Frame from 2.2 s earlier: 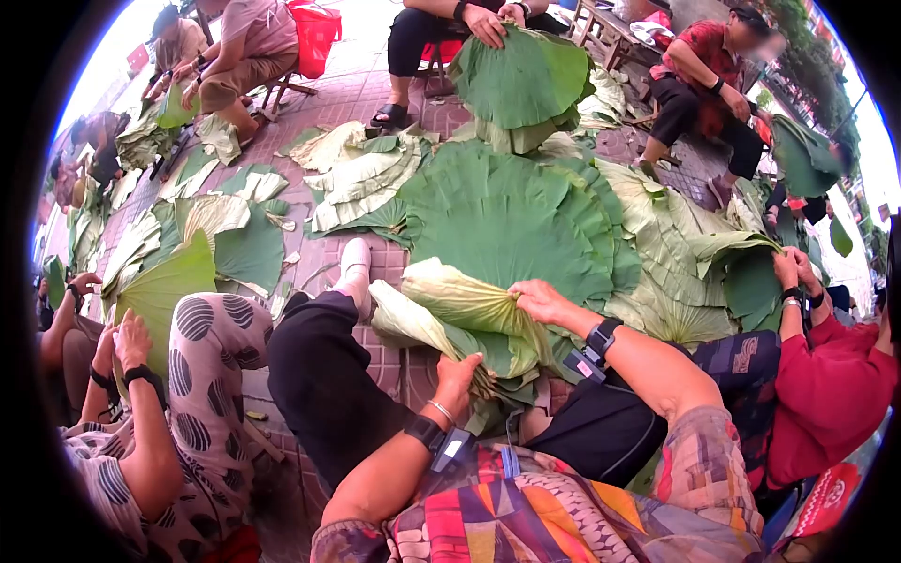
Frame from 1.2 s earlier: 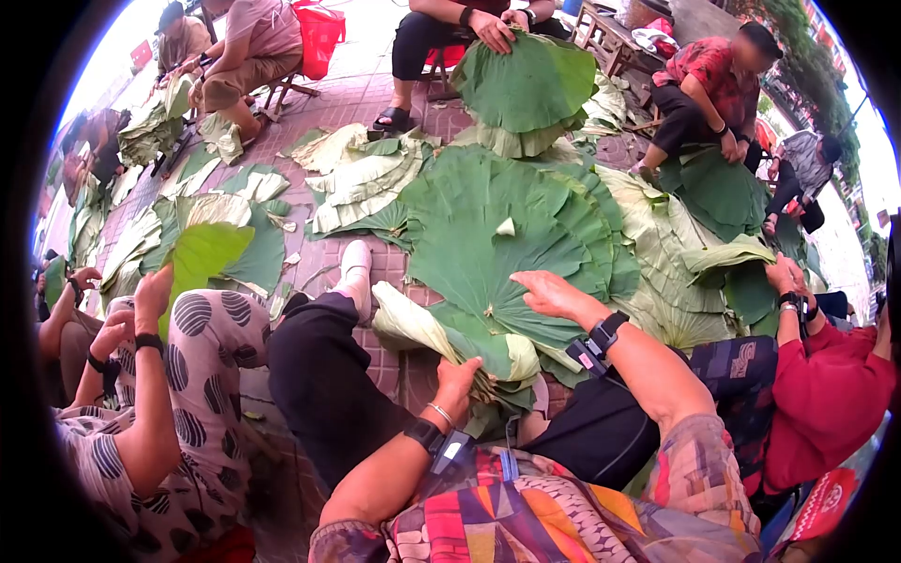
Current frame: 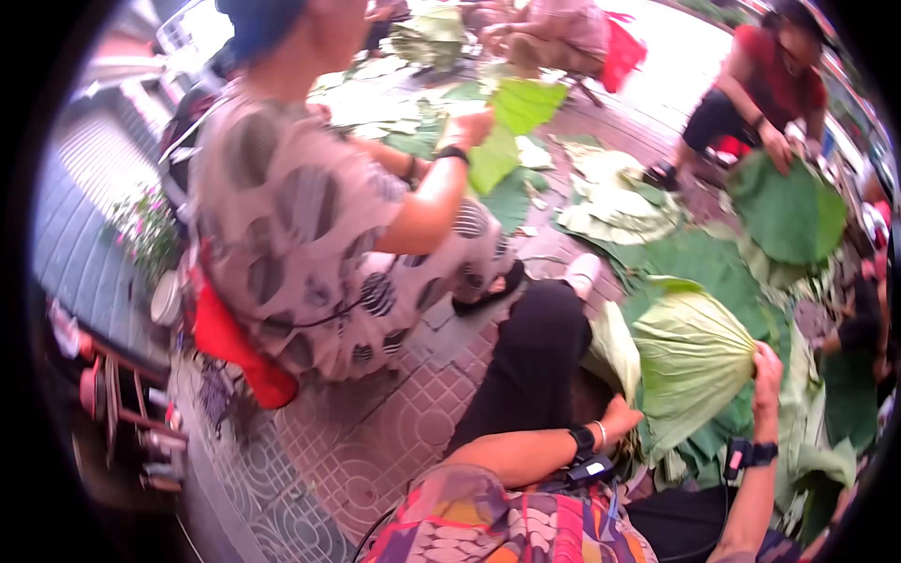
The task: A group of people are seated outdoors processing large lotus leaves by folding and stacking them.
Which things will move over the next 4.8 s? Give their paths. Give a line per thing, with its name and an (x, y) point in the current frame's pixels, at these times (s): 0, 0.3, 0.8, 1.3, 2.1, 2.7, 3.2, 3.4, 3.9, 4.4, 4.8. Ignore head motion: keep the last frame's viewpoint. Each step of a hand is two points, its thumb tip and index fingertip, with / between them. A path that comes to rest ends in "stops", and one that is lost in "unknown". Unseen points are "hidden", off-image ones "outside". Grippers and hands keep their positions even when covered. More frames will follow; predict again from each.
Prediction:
large green lotus leaf: (690, 355) (747, 331) (686, 343) (686, 343) (686, 343) (686, 343) (686, 343) (686, 343) (686, 343) (686, 343) hidden
large green lotus leaf: hidden hidden hidden hidden hidden hidden hidden hidden (685, 375) (766, 280) (695, 358)
left hand: (640, 409)/(628, 399) (635, 410)/(626, 401) (627, 413)/(619, 405) (621, 412)/(617, 407) (640, 400)/(628, 399) (639, 404)/(625, 401) (634, 407)/(623, 399) (636, 409)/(624, 397) (629, 411)/(623, 397) stops
right hand: (757, 351)/(749, 342) (801, 338)/(802, 321) (664, 407)/(669, 383) (618, 443)/(618, 427) (629, 434)/(632, 415) (641, 426)/(636, 413) (642, 419)/(641, 410) (643, 418)/(641, 410) (719, 370)/(714, 363) (768, 339)/(775, 323) (640, 417)/(644, 403)

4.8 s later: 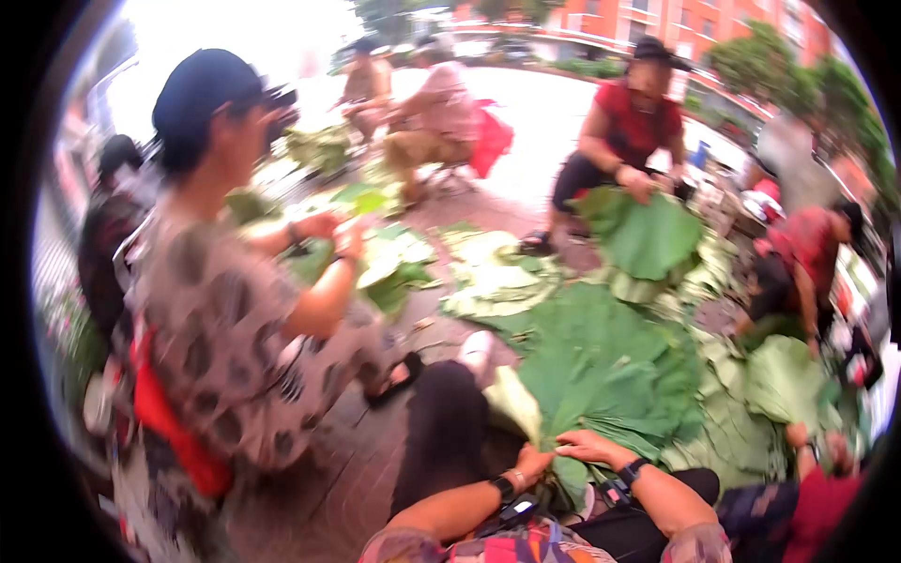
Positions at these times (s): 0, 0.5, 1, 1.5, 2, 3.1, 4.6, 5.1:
bunch of folded lotus leaves: (532, 422) (523, 425) (543, 423) (548, 430) (553, 436) (534, 423) stops
large green lotus leaf: hidden hidden hidden (559, 441) (646, 342) (614, 393) hidden hidden
large green lotus leaf: hidden hidden hidden hidden hidden (554, 462) (589, 383) (589, 383)
left hand: (547, 451)/(541, 448) (545, 449)/(545, 449) (550, 444)/(552, 448) (556, 443)/(556, 447) (552, 442)/(552, 446) (552, 428)/(550, 427) (549, 439)/(550, 430) (551, 431)/(553, 432)
right hand: (555, 448)/(556, 436) (555, 464)/(552, 454) (548, 447)/(547, 444) (565, 423)/(567, 422) (646, 359)/(651, 343) (564, 462)/(555, 439) (562, 448)/(561, 436) (565, 456)/(558, 442)

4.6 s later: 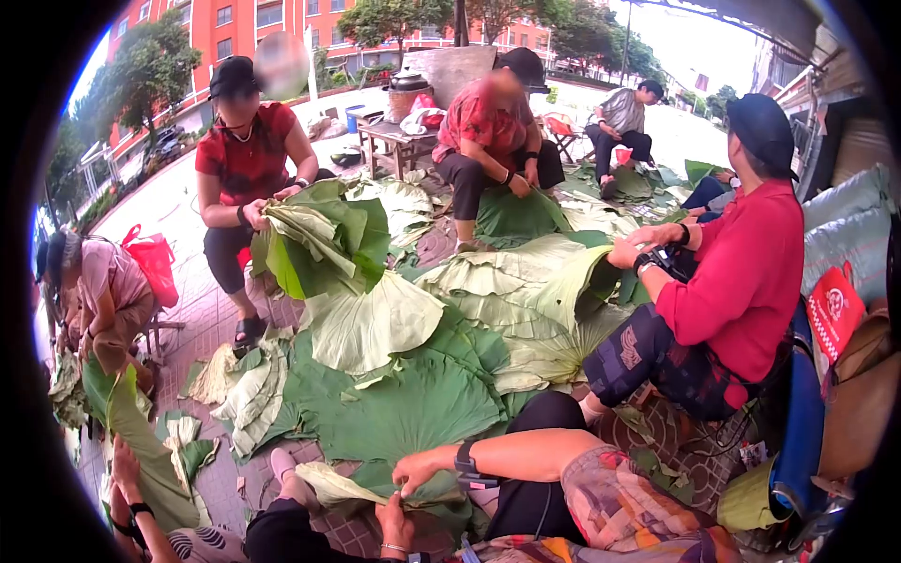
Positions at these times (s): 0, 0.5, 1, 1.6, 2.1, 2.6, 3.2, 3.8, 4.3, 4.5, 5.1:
right hand: (408, 493)/(399, 482) (415, 500)/(400, 491) (395, 481)/(382, 474) (400, 477)/(387, 468) (415, 505)/(394, 490) (417, 495)/(394, 486) stops

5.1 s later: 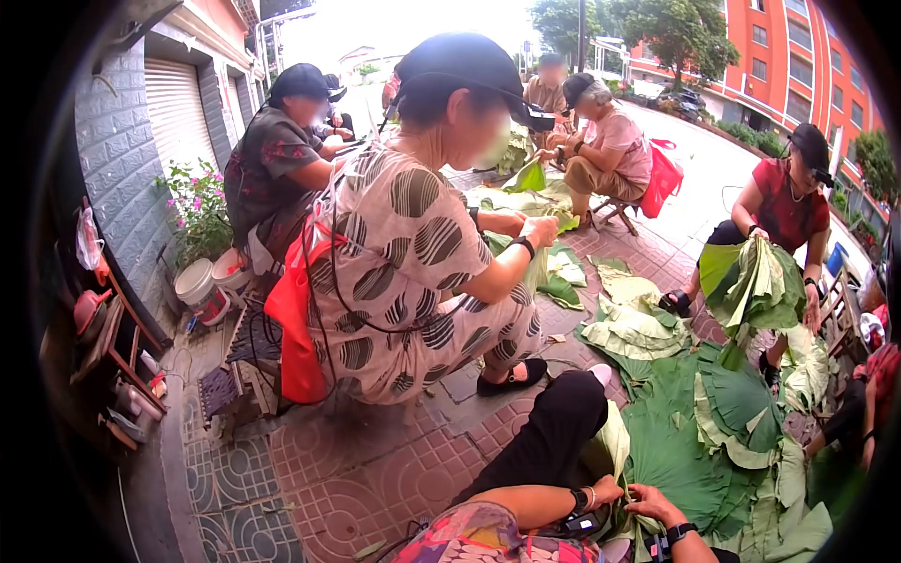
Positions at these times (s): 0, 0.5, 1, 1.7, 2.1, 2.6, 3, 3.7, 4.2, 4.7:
large green lotus leaf: hidden hidden hidden hidden hidden (665, 467) (744, 394) (679, 452) stops
right hand: (623, 505)/(627, 486) (623, 507)/(627, 485) (623, 507)/(627, 486) (622, 506)/(627, 484) (622, 502)/(626, 488) (705, 453)/(703, 445) (778, 431)/(787, 416) (619, 499)/(622, 489) (620, 501)/(618, 491) (613, 494)/(615, 483)

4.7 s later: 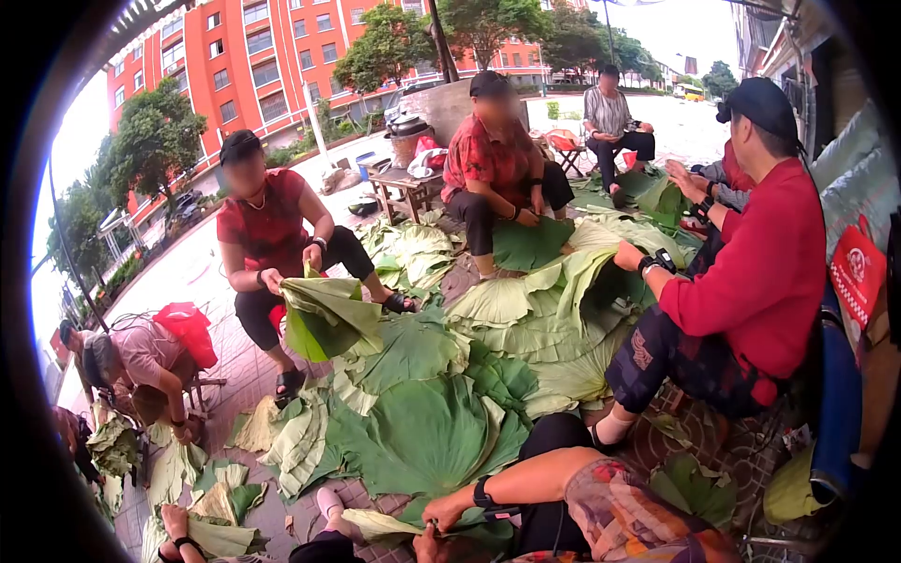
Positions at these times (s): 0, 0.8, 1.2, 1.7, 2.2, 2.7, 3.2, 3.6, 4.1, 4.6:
large green lotus leaf: hidden (449, 510) (398, 451) (407, 388) (419, 433) stops
large green lotus leaf: hidden hidden hidden hidden hidden hidden (436, 520) (407, 489) (400, 447) (428, 470)
left hand: (439, 525)/(445, 532) (433, 522)/(431, 516) (436, 520)/(433, 514) (443, 513)/(441, 512) (422, 515)/(432, 518) (416, 515)/(425, 519) (427, 516)/(429, 513) stops
right hand: (442, 526)/(431, 523) (436, 494)/(430, 492) (404, 415)/(399, 412) (420, 453)/(402, 438) (445, 536)/(427, 527) (429, 519)/(418, 516) (426, 498)/(417, 495) (402, 442)/(398, 438) (403, 414)/(399, 407) (417, 446)/(420, 441)

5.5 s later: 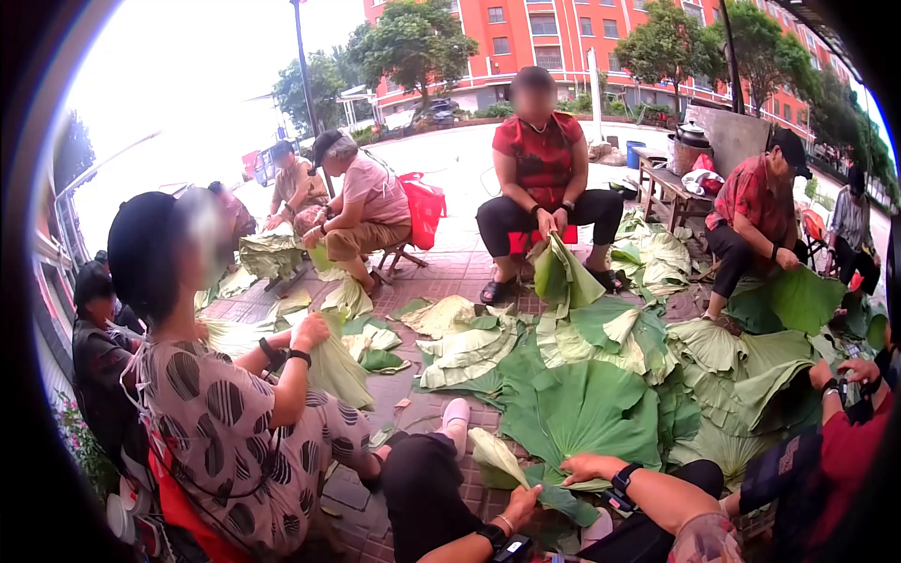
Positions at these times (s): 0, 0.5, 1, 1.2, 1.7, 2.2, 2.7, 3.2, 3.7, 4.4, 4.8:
right hand: (562, 482)/(560, 465) (544, 500)/(537, 480) (550, 467)/(550, 466) (552, 475)/(548, 473) (543, 493)/(536, 479) (544, 491)/(539, 487) (573, 477)/(571, 474) (572, 466)/(571, 465) (573, 465)/(572, 465) (565, 464)/(561, 462) (576, 466)/(573, 462)

